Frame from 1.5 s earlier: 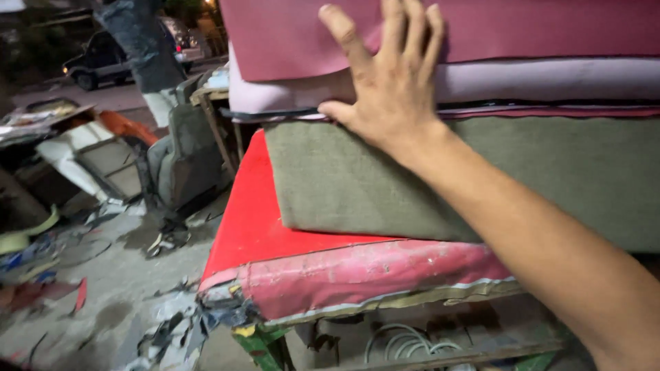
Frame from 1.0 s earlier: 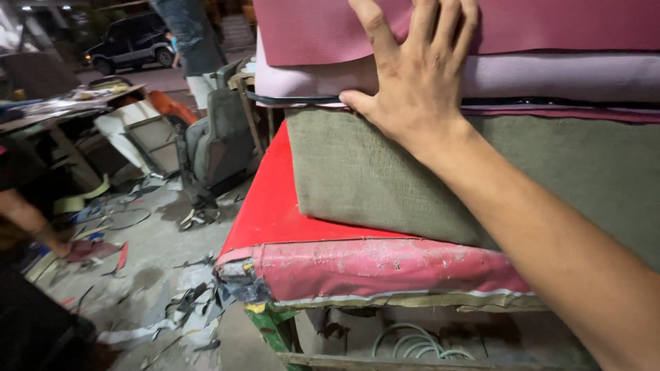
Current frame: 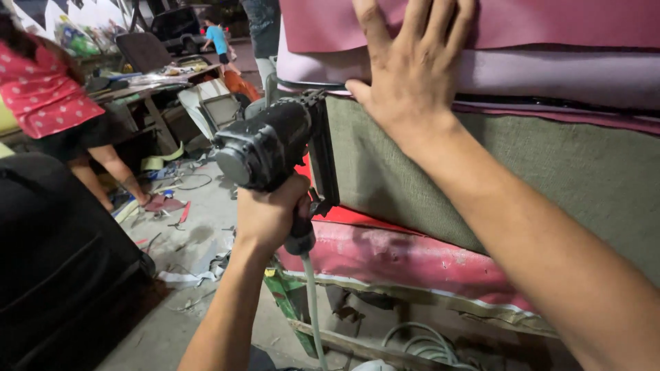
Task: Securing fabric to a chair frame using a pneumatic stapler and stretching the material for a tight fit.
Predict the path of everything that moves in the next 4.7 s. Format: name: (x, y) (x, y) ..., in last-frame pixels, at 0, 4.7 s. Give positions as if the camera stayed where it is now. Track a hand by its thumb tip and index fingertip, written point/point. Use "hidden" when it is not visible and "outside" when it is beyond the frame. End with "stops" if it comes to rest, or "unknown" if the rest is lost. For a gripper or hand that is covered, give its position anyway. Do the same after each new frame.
black pneumatic stapler: (276, 144) (395, 184)
left hand: (302, 188)/(298, 211) (385, 193)/(382, 162)

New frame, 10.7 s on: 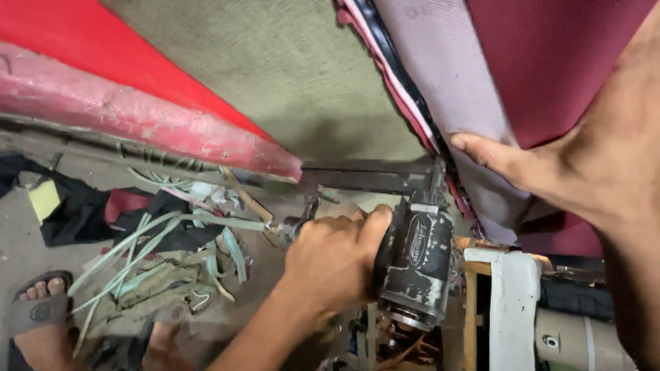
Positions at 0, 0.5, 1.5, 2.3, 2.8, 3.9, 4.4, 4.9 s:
black pneumatic stapler: (415, 247) (419, 236) (366, 196) (360, 193) (371, 189) (386, 205) (351, 180) (343, 160)
maroon upholstery fabric with lilac backing: (536, 67) (542, 65) outside outside outside outside outside outside
left hand: (386, 257)/(381, 210) (393, 250)/(386, 202) (309, 215)/(328, 153) (313, 223)/(324, 148) (315, 220)/(328, 154) (346, 238)/(349, 168) (312, 218)/(311, 146) (298, 195)/(298, 133)
right hand: (463, 139)/outside (465, 137)/(598, 4) (416, 75)/outside (449, 88)/outside (450, 75)/outside (442, 86)/outside (440, 81)/outside (443, 81)/outside

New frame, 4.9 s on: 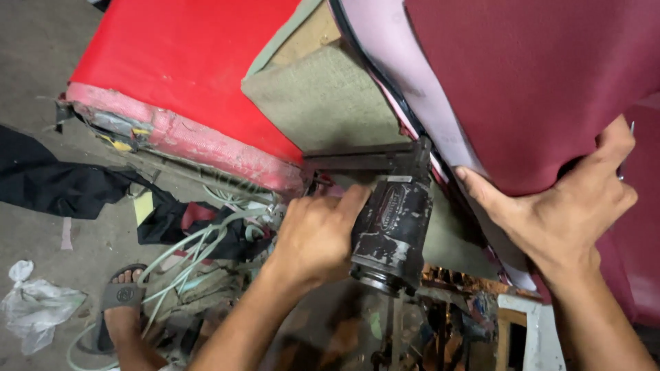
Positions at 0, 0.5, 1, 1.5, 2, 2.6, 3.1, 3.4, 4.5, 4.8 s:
black pneumatic stapler: (394, 216) (396, 225) (381, 220) (380, 207) (362, 206) (363, 196) (369, 204) (370, 204) (383, 215) (382, 210)
maroon upholstery fabric with lilac backing: (510, 93) (509, 91) (507, 97) (503, 105) (502, 95) (506, 88) (495, 102) (491, 109) (493, 96) (487, 104)
left hand: (362, 237)/(365, 195) (363, 250)/(372, 195) (348, 238)/(357, 189) (342, 224)/(354, 180) (327, 230)/(338, 176) (330, 223)/(342, 167) (331, 234)/(345, 174) (339, 220)/(348, 181) (356, 251)/(362, 188) (363, 239)/(372, 186)
right hand: (467, 171)/(615, 122) (468, 168)/(611, 120) (464, 173)/(610, 123) (468, 170)/(612, 125) (466, 171)/(597, 135) (472, 174)/(602, 135) (465, 178)/(592, 144) (464, 175)/(600, 142) (462, 171)/(590, 129) (463, 176)/(592, 140)

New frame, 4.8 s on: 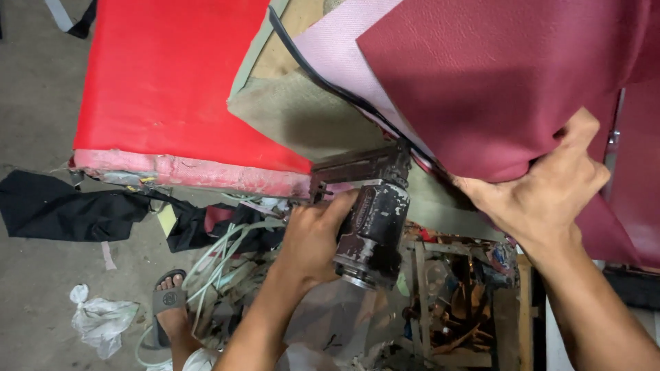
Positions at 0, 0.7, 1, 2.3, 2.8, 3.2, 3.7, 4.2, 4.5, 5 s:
black pneumatic stapler: (374, 214) (387, 221) (388, 218) (398, 228) (390, 236) outside outside outside (228, 336) (249, 258)
maroon upholstery fabric with lilac backing: (469, 82) (458, 64) (452, 75) (449, 70) (442, 58) (403, 68) (399, 107) (399, 107) (399, 107) (493, 169)
left hand: (361, 243)/(362, 193) (375, 257)/(370, 200) (377, 250)/(373, 207) (388, 266)/(379, 213) (376, 276)/(371, 220) outside outside outside outside/(204, 335) (254, 301)/(228, 251)
right hand: (449, 168)/(571, 121) (448, 167)/(557, 106) (449, 168)/(558, 113) (446, 171)/(559, 114) (442, 171)/(554, 99) (488, 221)/(599, 114) outside/(392, 370) (379, 352)/(373, 325) (329, 272)/(317, 242) (331, 105)/(292, 26)

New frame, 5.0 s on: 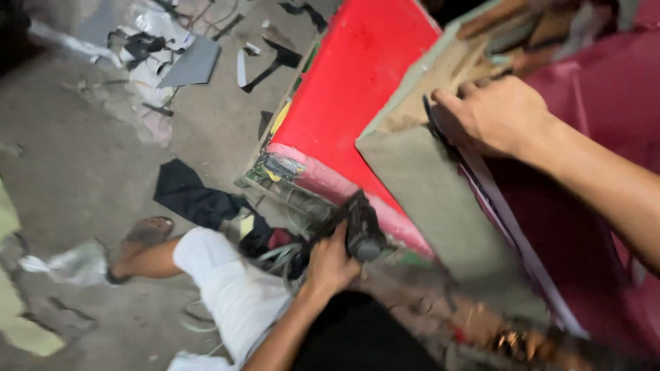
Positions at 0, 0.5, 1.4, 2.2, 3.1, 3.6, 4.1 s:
black pneumatic stapler: (359, 225) (361, 234) (352, 219) (419, 185) (424, 172) (427, 174) (430, 181)
maroon upholstery fabric with lilac backing: (541, 211) (553, 190) (561, 186) (549, 191) stops
left hand: (356, 253)/(345, 218) (353, 267)/(344, 227) (347, 253)/(338, 213) (406, 203)/(409, 162) (420, 199)/(407, 166) (421, 210)/(412, 165) (417, 214)/(410, 173)
right hand: (450, 134)/(444, 94) (438, 135)/(447, 109) (450, 130)/(451, 117) (454, 117)/(451, 96) (444, 113)/(459, 98) (448, 111)/(456, 100) (445, 112)/(453, 97)

